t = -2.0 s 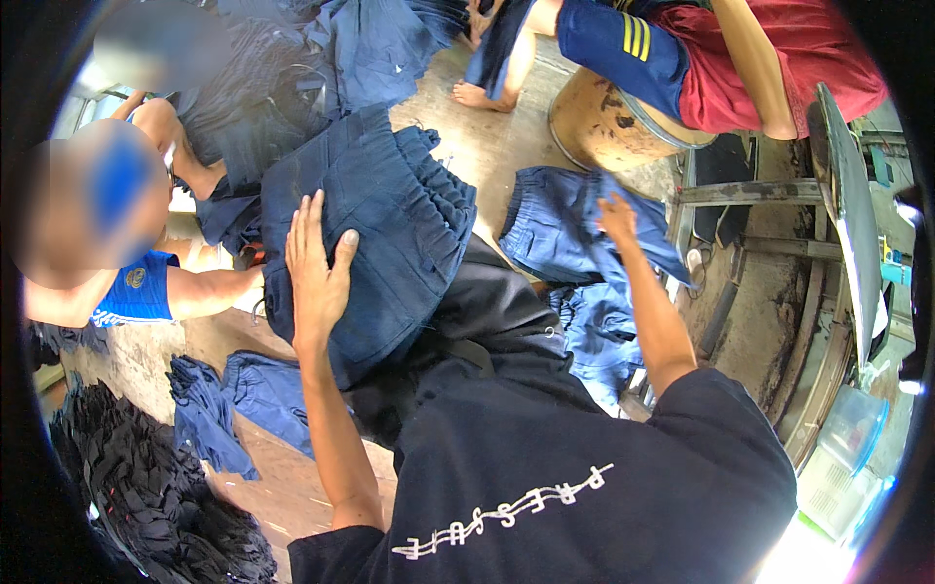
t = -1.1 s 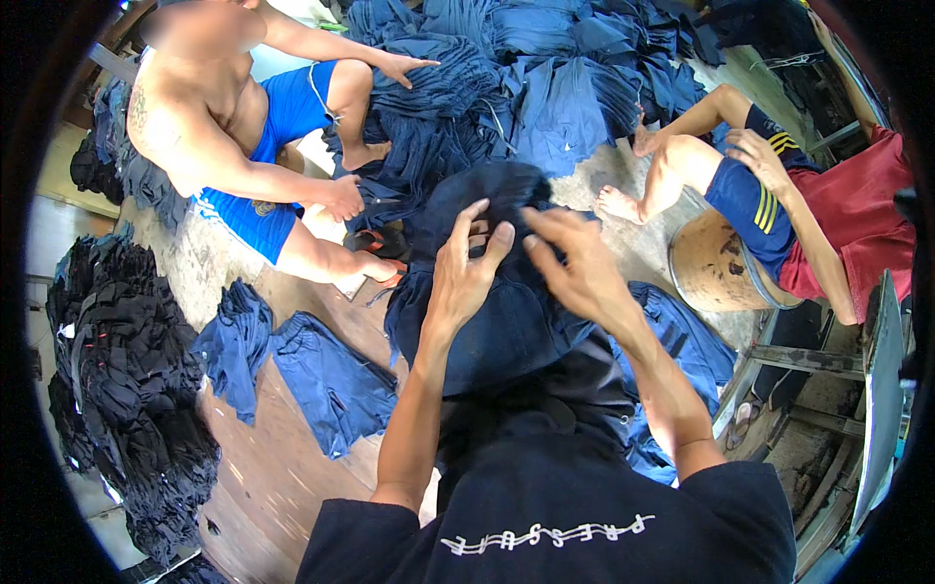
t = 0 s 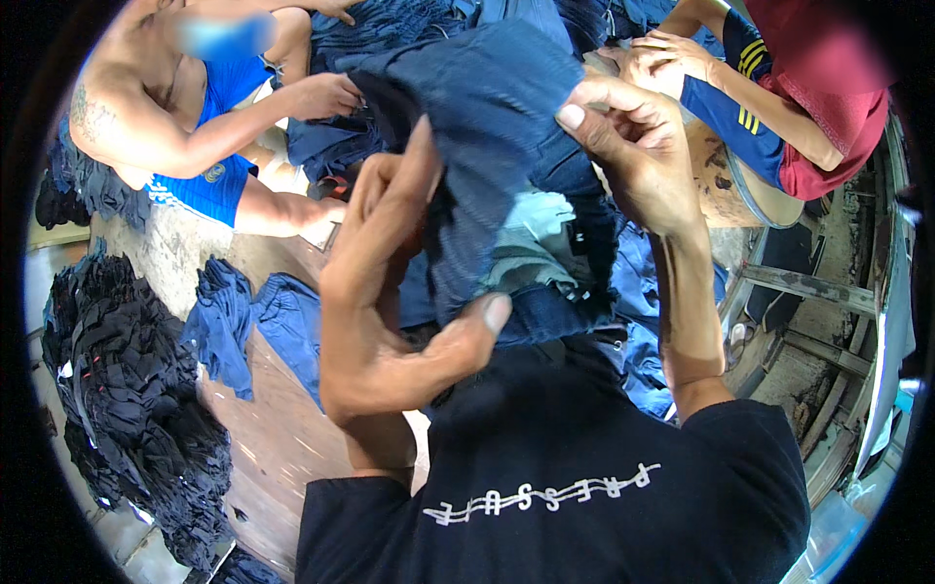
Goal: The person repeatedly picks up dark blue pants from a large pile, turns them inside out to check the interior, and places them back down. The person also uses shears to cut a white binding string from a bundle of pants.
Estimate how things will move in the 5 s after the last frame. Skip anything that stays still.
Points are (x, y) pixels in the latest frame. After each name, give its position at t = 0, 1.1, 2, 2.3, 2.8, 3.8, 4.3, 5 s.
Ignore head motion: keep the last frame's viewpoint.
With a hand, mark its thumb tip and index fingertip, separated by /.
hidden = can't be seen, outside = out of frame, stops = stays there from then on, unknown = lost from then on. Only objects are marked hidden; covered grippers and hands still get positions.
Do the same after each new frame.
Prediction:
dark blue pants: (489, 175) (631, 219) (687, 282) (717, 260) stops
dark blue pants: hidden hidden (509, 205) (509, 205) (484, 197) (488, 197) (485, 169) (475, 165)
left hand: (493, 311)/(427, 129) (536, 232)/(521, 165) (494, 209)/(487, 177) (491, 211)/(485, 178) (467, 189)/(456, 165) (467, 114)/(461, 120) (378, 133)/(396, 123) (339, 125)/(374, 118)
right hand: (565, 112)/(538, 108) (720, 252)/(735, 214) (756, 309)/(774, 298) (620, 237)/(632, 219) (528, 145)/(553, 110) (566, 177)/(568, 138) (558, 150)/(558, 82) (589, 146)/(575, 99)

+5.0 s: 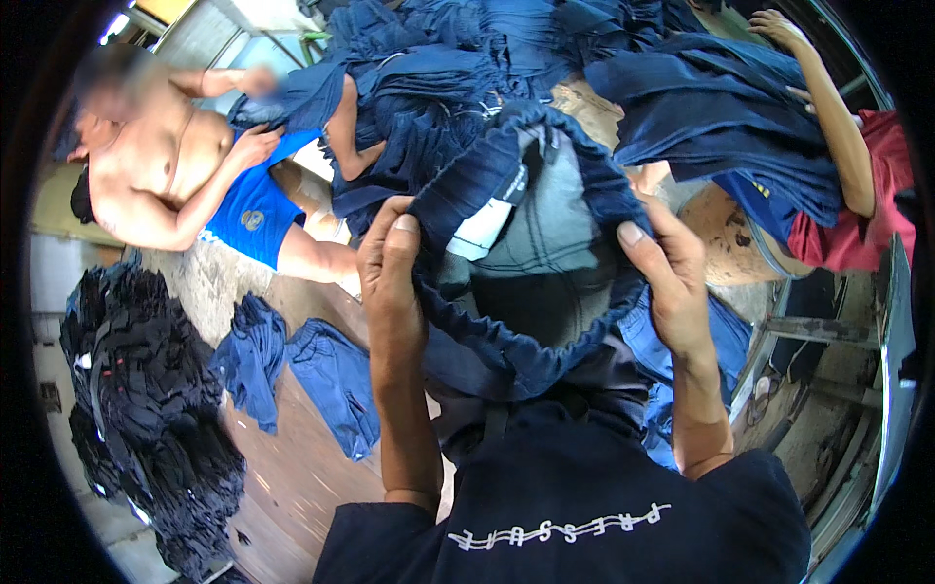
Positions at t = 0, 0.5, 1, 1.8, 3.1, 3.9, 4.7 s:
dark blue pants: (519, 255) (667, 315) (659, 309) (689, 333) (677, 349) stops
dark blue pants: hidden hidden hidden hidden (475, 295) (488, 296) (428, 290)
binding string: hidden hidden hidden hidden (533, 231) (572, 239) (570, 42)
left hand: (405, 209)/(433, 204) (650, 216)/(651, 222) (544, 193)/(554, 165) (518, 262)/(509, 215) (464, 241)/(469, 218) (433, 254)/(462, 205) (367, 272)/(380, 231)
right hand: (611, 234)/(601, 190) (710, 306)/(743, 216) (816, 342)/(819, 326) (754, 336)/(759, 343) (462, 374)/(427, 295) (598, 233)/(590, 228) outside

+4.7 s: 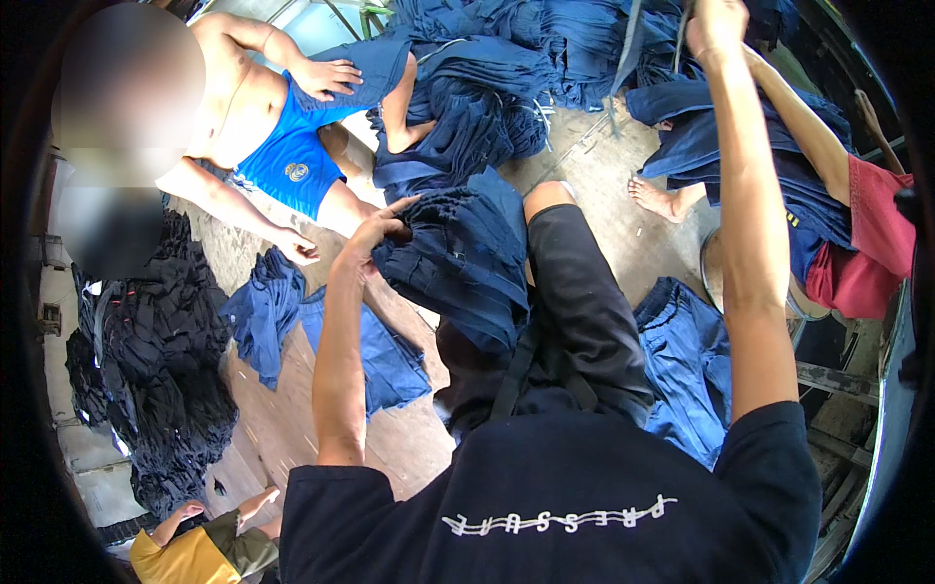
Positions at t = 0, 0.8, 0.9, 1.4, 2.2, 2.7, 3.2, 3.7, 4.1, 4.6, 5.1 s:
dark blue pants: (460, 263) (398, 133) (378, 106) (547, 278) (560, 265) (676, 122) (731, 212) (717, 196) (637, 232) (696, 231) (712, 216)
dark blue pants: hidden hidden hidden hidden hidden (420, 211) (474, 235) (557, 288) (617, 323) stops
left hand: (405, 234)/(424, 199) (263, 104)/(276, 60) (167, 81)/(173, 49) (471, 324)/(474, 281) (535, 328)/(523, 288) (333, 188)/(313, 152) (451, 338)/(500, 214) (592, 298)/(586, 264) (570, 242)/(577, 229) (600, 242)/(608, 215) (559, 271)/(591, 219)

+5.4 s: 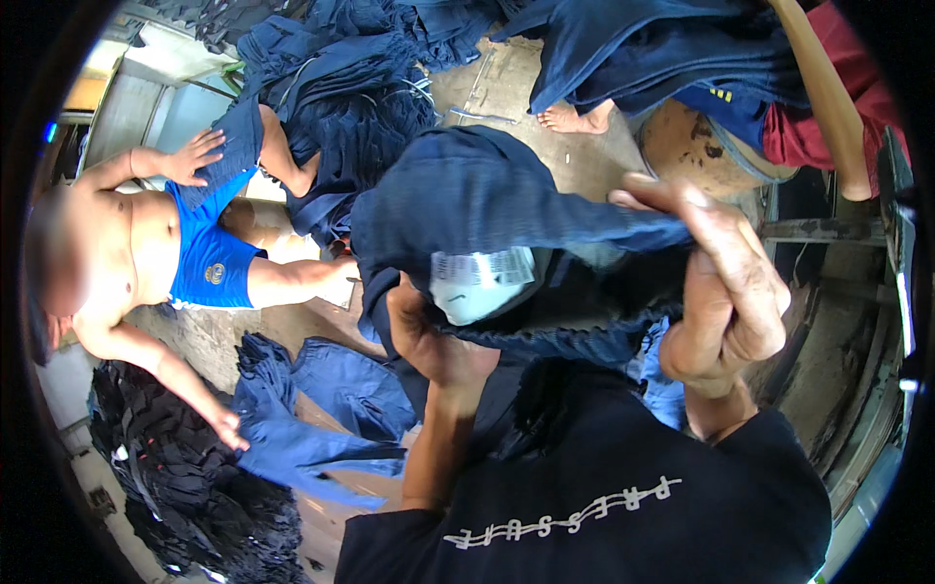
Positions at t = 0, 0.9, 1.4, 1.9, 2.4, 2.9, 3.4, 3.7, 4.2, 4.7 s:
dark blue pants: (526, 241) (417, 292) (693, 226) (722, 236) (697, 273) stops
dark blue pants: (534, 326) (534, 326) (534, 326) (534, 326) (534, 326) (534, 326) (496, 317) (435, 346) (369, 363) (393, 348)
left hand: (389, 293)/(426, 251) (402, 290)/(413, 266) (619, 76)/(655, 78) (585, 207)/(587, 187) (543, 246)/(545, 223) (527, 258)/(522, 232) (568, 336)/(554, 306) (425, 299)/(441, 265) (416, 299)/(437, 284) (388, 294)/(404, 292)
right hand: (713, 246)/(670, 174) (672, 217)/(625, 159) (707, 190)/(700, 54) (800, 222)/(805, 212) (840, 274)/(850, 279) (622, 242)/(620, 239) (586, 268)/(584, 265) (576, 269)/(571, 240) (479, 291)/(456, 220) (522, 246)/(504, 197)

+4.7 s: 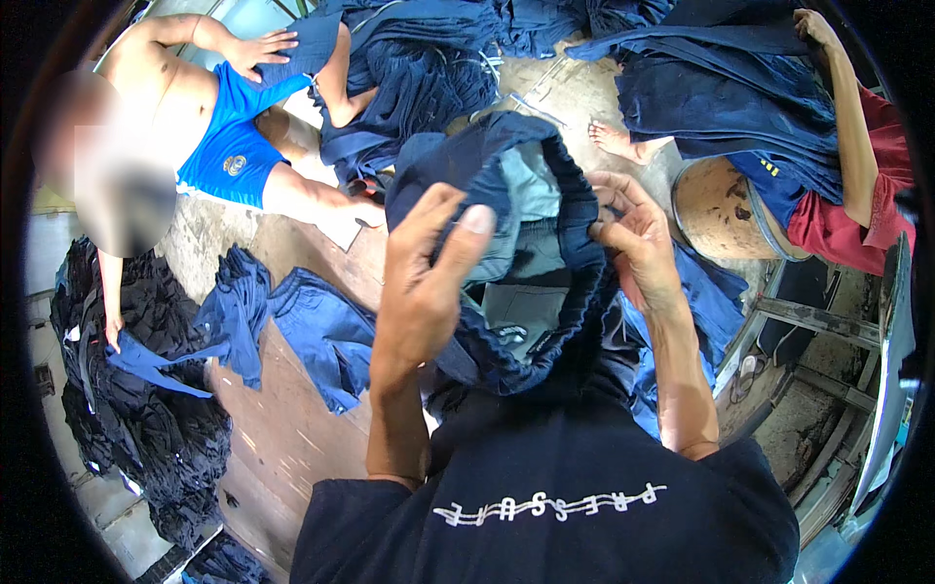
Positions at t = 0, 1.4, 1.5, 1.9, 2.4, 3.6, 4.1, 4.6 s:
dark blue pants: (504, 248) (547, 249) (548, 246) (569, 224) (703, 263) (695, 304) stops
dark blue pants: (576, 343) (576, 343) (576, 343) (576, 343) (576, 343) (535, 294) (505, 283) (456, 263)
left hand: (481, 210)/(484, 218) (551, 354)/(556, 259) (552, 357)/(558, 263) (635, 351)/(615, 188) (587, 270)/(580, 216) (576, 291)/(574, 252) (562, 285)/(530, 212) (377, 182)/(410, 199)
right hand: (589, 221)/(584, 174) (598, 204)/(615, 150) (597, 196)/(611, 144) (658, 209)/(652, 165) (792, 290)/(786, 267) (650, 261)/(645, 247) (541, 243)/(549, 187) (508, 152)/(486, 115)

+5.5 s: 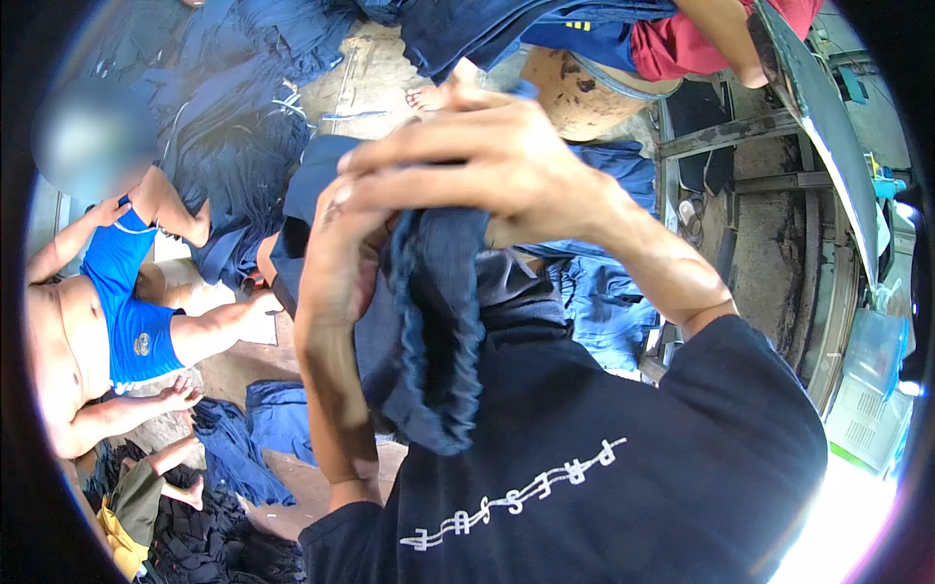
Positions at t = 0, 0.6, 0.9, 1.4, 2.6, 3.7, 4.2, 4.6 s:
dark blue pants: (416, 299) (693, 200) (623, 187) (541, 179) stops
black-handled shears: hidden hidden hidden hidden (274, 174) (337, 140) (361, 128) (321, 145)
tied bundle of dark blue pants: (241, 161) (241, 161) (241, 161) (241, 161) (241, 161) (249, 159) (248, 165) (221, 167)
left hand: (372, 173)/(393, 133) (272, 260)/(267, 242) (285, 261)/(267, 252) (287, 251)/(270, 246) (272, 241)/(263, 243) (234, 153)/(199, 171) (232, 175)/(220, 183) (192, 182)/(178, 180)
right hand: (451, 208)/(361, 199) (781, 159)/(798, 162) (713, 179)/(720, 174) (439, 163)/(440, 162) (276, 171)/(273, 165) (329, 159)/(342, 143) (345, 147)/(363, 139) (311, 173)/(316, 154)

